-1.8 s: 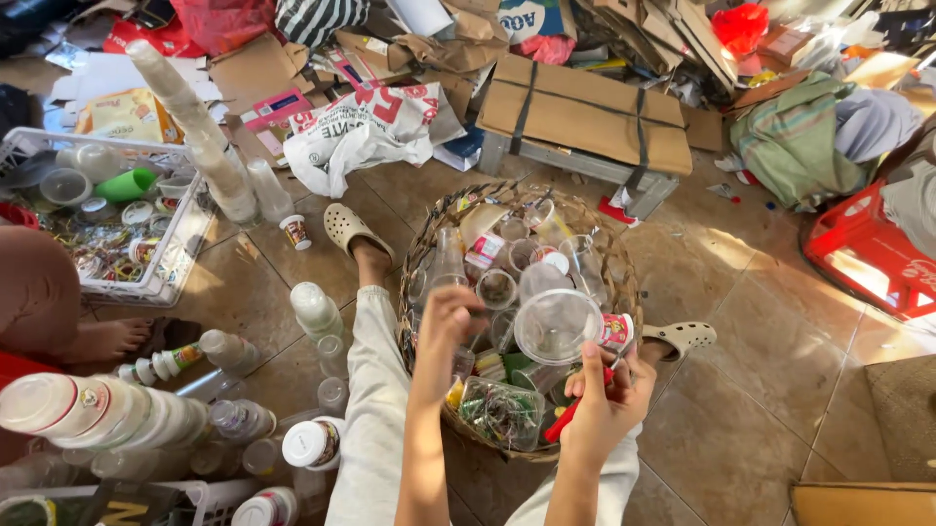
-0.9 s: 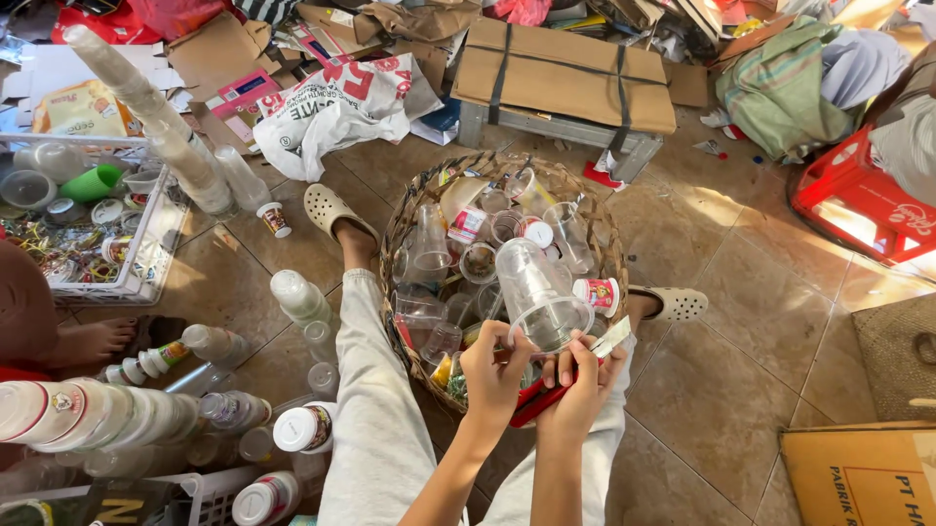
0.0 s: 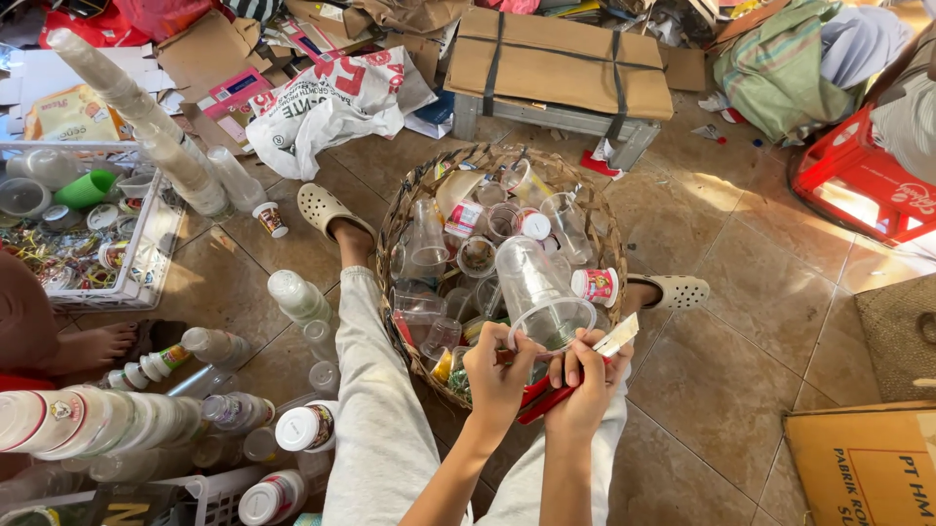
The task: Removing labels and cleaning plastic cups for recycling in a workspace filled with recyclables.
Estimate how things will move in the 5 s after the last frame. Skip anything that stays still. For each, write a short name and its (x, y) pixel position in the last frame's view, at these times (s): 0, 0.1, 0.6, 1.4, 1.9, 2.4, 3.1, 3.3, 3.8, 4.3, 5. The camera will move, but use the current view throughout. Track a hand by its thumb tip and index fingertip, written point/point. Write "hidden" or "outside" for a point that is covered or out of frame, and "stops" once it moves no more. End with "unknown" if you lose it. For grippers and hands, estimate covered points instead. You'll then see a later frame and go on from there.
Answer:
clear plastic cup: (540, 294) (538, 293) (544, 299) (505, 281) (490, 286) (491, 277) (497, 274) (467, 284) (495, 282) (497, 276) (504, 272)
red box cutter: (570, 380) (569, 381) (573, 385) (559, 366) (585, 350) (562, 360) (549, 358) (617, 365) (558, 374) (553, 375) (562, 376)
left hand: (530, 337)/(515, 350) (528, 336)/(513, 350) (528, 339)/(511, 349) (501, 323)/(486, 336) (476, 318)/(468, 330) (486, 305)/(475, 322) (507, 315)/(494, 336) (456, 315)/(449, 331) (489, 316)/(478, 332) (491, 329)/(487, 327) (502, 332)/(491, 335)
right hand: (581, 349)/(598, 337) (578, 351)/(599, 339) (584, 352)/(613, 329) (531, 350)/(542, 356) (588, 320)/(575, 333) (535, 351)/(542, 339) (527, 337)/(533, 329) (643, 329)/(635, 341) (528, 360)/(540, 368) (525, 366)/(531, 364) (541, 368)/(541, 364)

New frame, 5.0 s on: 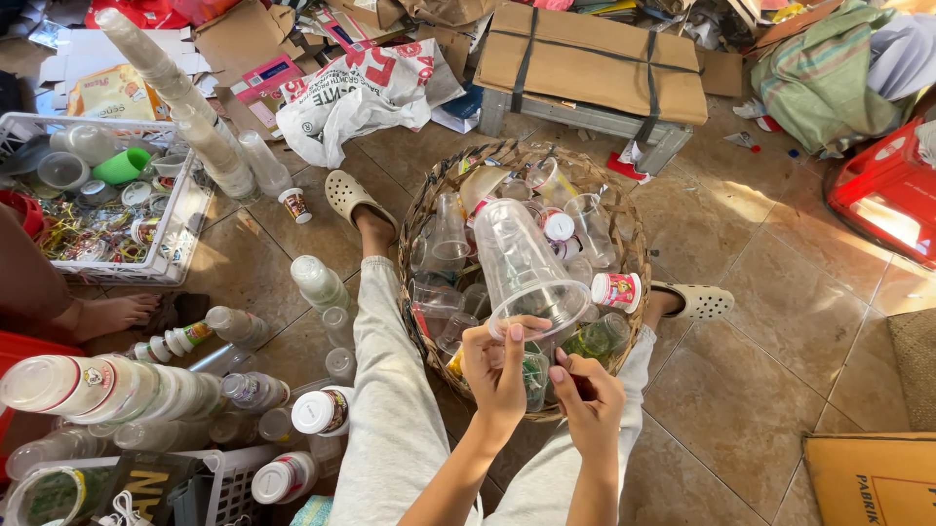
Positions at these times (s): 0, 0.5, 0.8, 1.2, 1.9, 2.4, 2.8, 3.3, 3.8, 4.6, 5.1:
clear plastic cup: (525, 272) (533, 269) (525, 269) (545, 268) (540, 261) (530, 269) (546, 275) (554, 268) (547, 289) (538, 285) (536, 284)
red box cutter: (576, 380) (579, 382) (578, 376) (578, 375) (582, 396) (572, 393) (581, 389) (579, 386) (606, 370) (610, 381) (607, 381)
left hand: (520, 333)/(508, 335) (532, 334)/(517, 340) (536, 333)/(521, 338) (543, 336)/(524, 334) (534, 322)/(523, 321) (531, 320)/(515, 316) (540, 328)/(523, 322) (547, 330)/(526, 317) (539, 329)/(520, 325) (529, 321)/(512, 320) (528, 320)/(513, 318)
right hand: (555, 371)/(555, 367) (554, 371)/(554, 367) (557, 365)/(555, 368) (563, 360)/(558, 360) (586, 359)/(580, 356) (569, 364)/(570, 342) (582, 360)/(590, 315) (574, 359)/(587, 320) (583, 349)/(595, 332) (589, 363)/(603, 340) (587, 365)/(577, 339)

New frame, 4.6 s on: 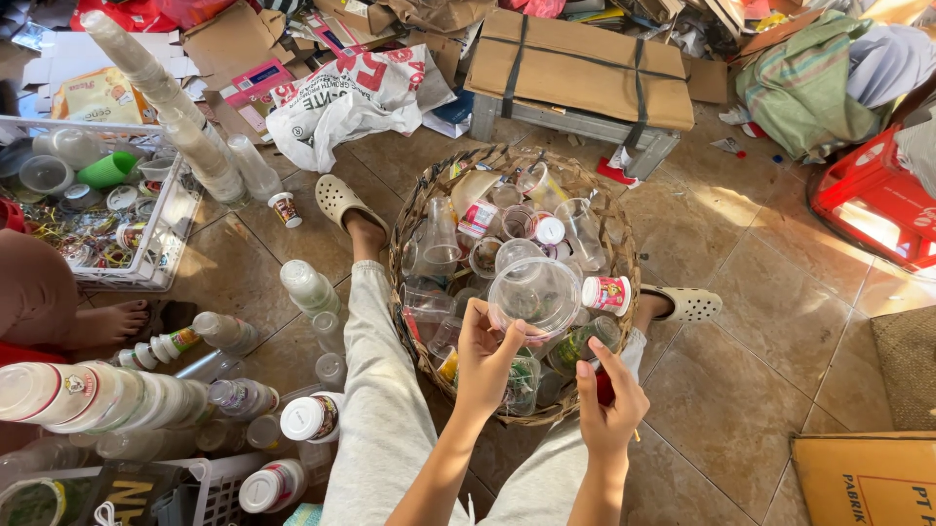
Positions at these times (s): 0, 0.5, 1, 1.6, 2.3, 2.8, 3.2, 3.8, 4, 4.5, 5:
clear plastic cup: (531, 289) (529, 288) (534, 287) (526, 273) (516, 276) (537, 287) (535, 284) (531, 283) (534, 283) (506, 284) (527, 279)
red box cutter: (603, 384) (600, 385) (591, 377) (595, 371) (603, 377) (588, 384) (588, 381) (582, 377) (582, 374) (613, 380) (585, 381)
left hand: (522, 325)/(505, 324) (521, 324)/(506, 323) (539, 343)/(521, 346) (533, 346)/(529, 338) (524, 331)/(511, 334) (531, 339)/(513, 336) (532, 338)/(509, 343) (531, 338)/(511, 344) (532, 337)/(514, 343) (504, 318)/(485, 312) (518, 318)/(507, 314)
right hand: (581, 367)/(595, 344) (579, 369)/(569, 343) (573, 361)/(556, 335) (571, 362)/(557, 332) (584, 364)/(574, 336) (563, 374)/(553, 355) (562, 368)/(553, 349) (561, 359)/(553, 343) (564, 354)/(558, 341) (593, 364)/(604, 343) (558, 365)/(564, 365)

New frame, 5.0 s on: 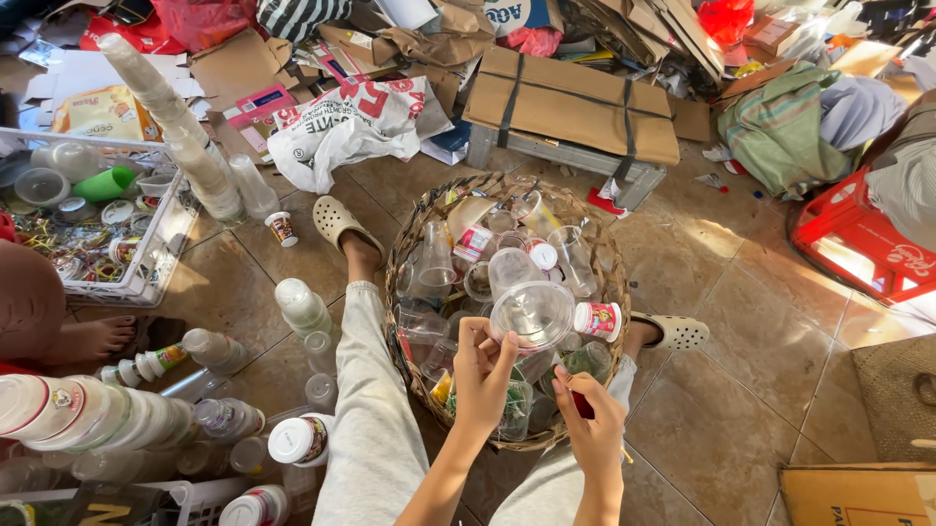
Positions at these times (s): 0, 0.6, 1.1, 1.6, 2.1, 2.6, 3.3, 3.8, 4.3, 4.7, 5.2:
clear plastic cup: (525, 300) (547, 301) (542, 314) (537, 307) (530, 306) (510, 305) (514, 313) (518, 314) (515, 310) (504, 315) (493, 309)
red box cutter: (579, 402) (579, 408) (604, 400) (579, 407) (582, 394) (650, 401) (600, 396) (608, 394) (561, 393) (549, 390) (535, 393)
left hand: (515, 338)/(505, 333) (527, 342)/(520, 348) (531, 354)/(520, 365) (540, 358)/(541, 357) (543, 357)/(533, 372) (504, 343)/(499, 356) (503, 343)/(493, 360) (506, 344)/(496, 363) (522, 355)/(513, 358) (519, 359)/(504, 365) (496, 345)/(486, 353)
right hand: (553, 385)/(559, 386) (552, 395)/(556, 393) (582, 378)/(585, 386) (554, 390)/(560, 390) (564, 368)/(565, 384) (641, 376)/(643, 372) (579, 371)/(582, 375) (587, 371)/(589, 379) (537, 380)/(540, 370) (528, 368)/(531, 364) (512, 378)/(514, 378)

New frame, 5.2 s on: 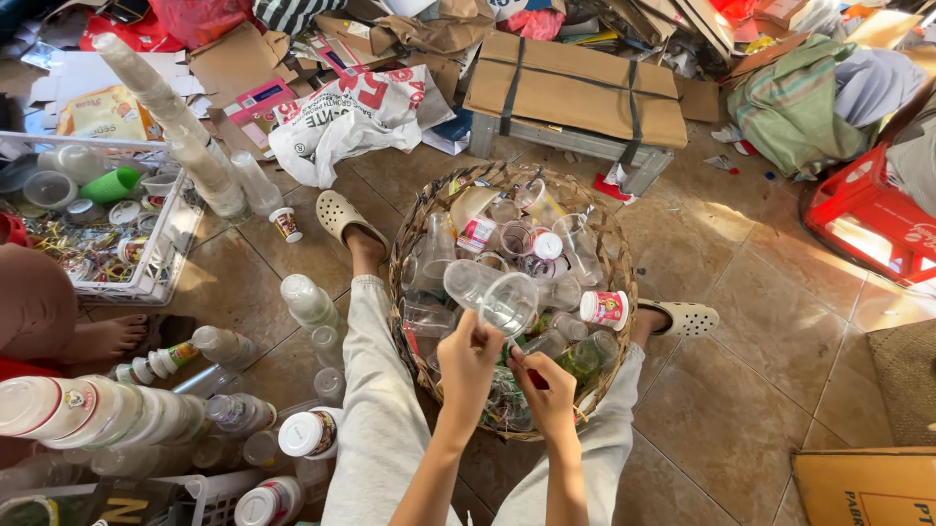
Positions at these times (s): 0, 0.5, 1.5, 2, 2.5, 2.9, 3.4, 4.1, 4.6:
clear plastic cup: (490, 297) (491, 297) (511, 305) (504, 303) (516, 305) (517, 304) (518, 306) (484, 298) (500, 301)
red box cutter: (535, 378) (592, 368) (562, 371) (553, 377) (563, 379) (561, 375) (554, 379) (576, 386) (571, 390)
left hand: (495, 332)/(485, 341) (493, 332)/(482, 341) (525, 349)/(512, 349) (517, 345)/(501, 350) (524, 349)/(510, 349) (534, 353)/(518, 356) (518, 344)/(502, 347) (489, 332)/(476, 338) (494, 327)/(483, 342)
right hand: (512, 365)/(514, 365) (575, 348)/(578, 352) (546, 361)/(547, 353) (532, 365)/(535, 367) (540, 369)/(542, 368) (542, 365)/(543, 363) (563, 359)/(543, 357) (629, 366)/(591, 341) (583, 361)/(577, 332)

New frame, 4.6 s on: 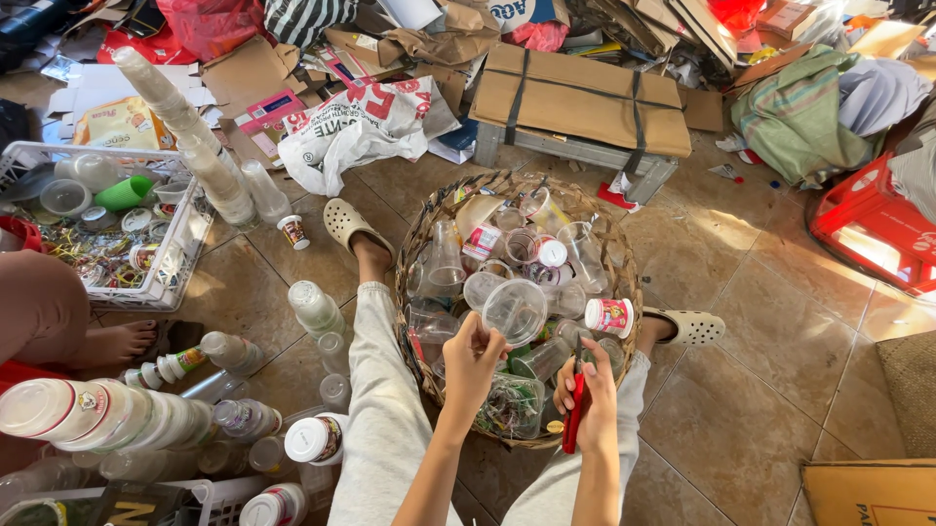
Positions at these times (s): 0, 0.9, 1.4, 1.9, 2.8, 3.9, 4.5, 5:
clear plastic cup: (506, 307) (508, 309) (516, 299) (529, 306) (528, 304) (509, 313) (493, 322) (474, 323)
red box cutter: (576, 396) (573, 397) (560, 382) (581, 394) (571, 384) (565, 386) (543, 391) (562, 409)
left hand: (500, 332)/(488, 347) (502, 332)/(490, 347) (522, 346)/(507, 365) (532, 355)/(518, 378) (527, 357)/(504, 370) (498, 358)/(483, 361) (444, 332)/(515, 313) (443, 319)/(486, 297)
right hand: (589, 367)/(582, 339) (578, 369)/(576, 332) (553, 374)/(554, 342) (563, 376)/(572, 349) (555, 368)/(564, 341) (551, 357)/(594, 317) (526, 358)/(541, 352) (543, 379)/(554, 351)

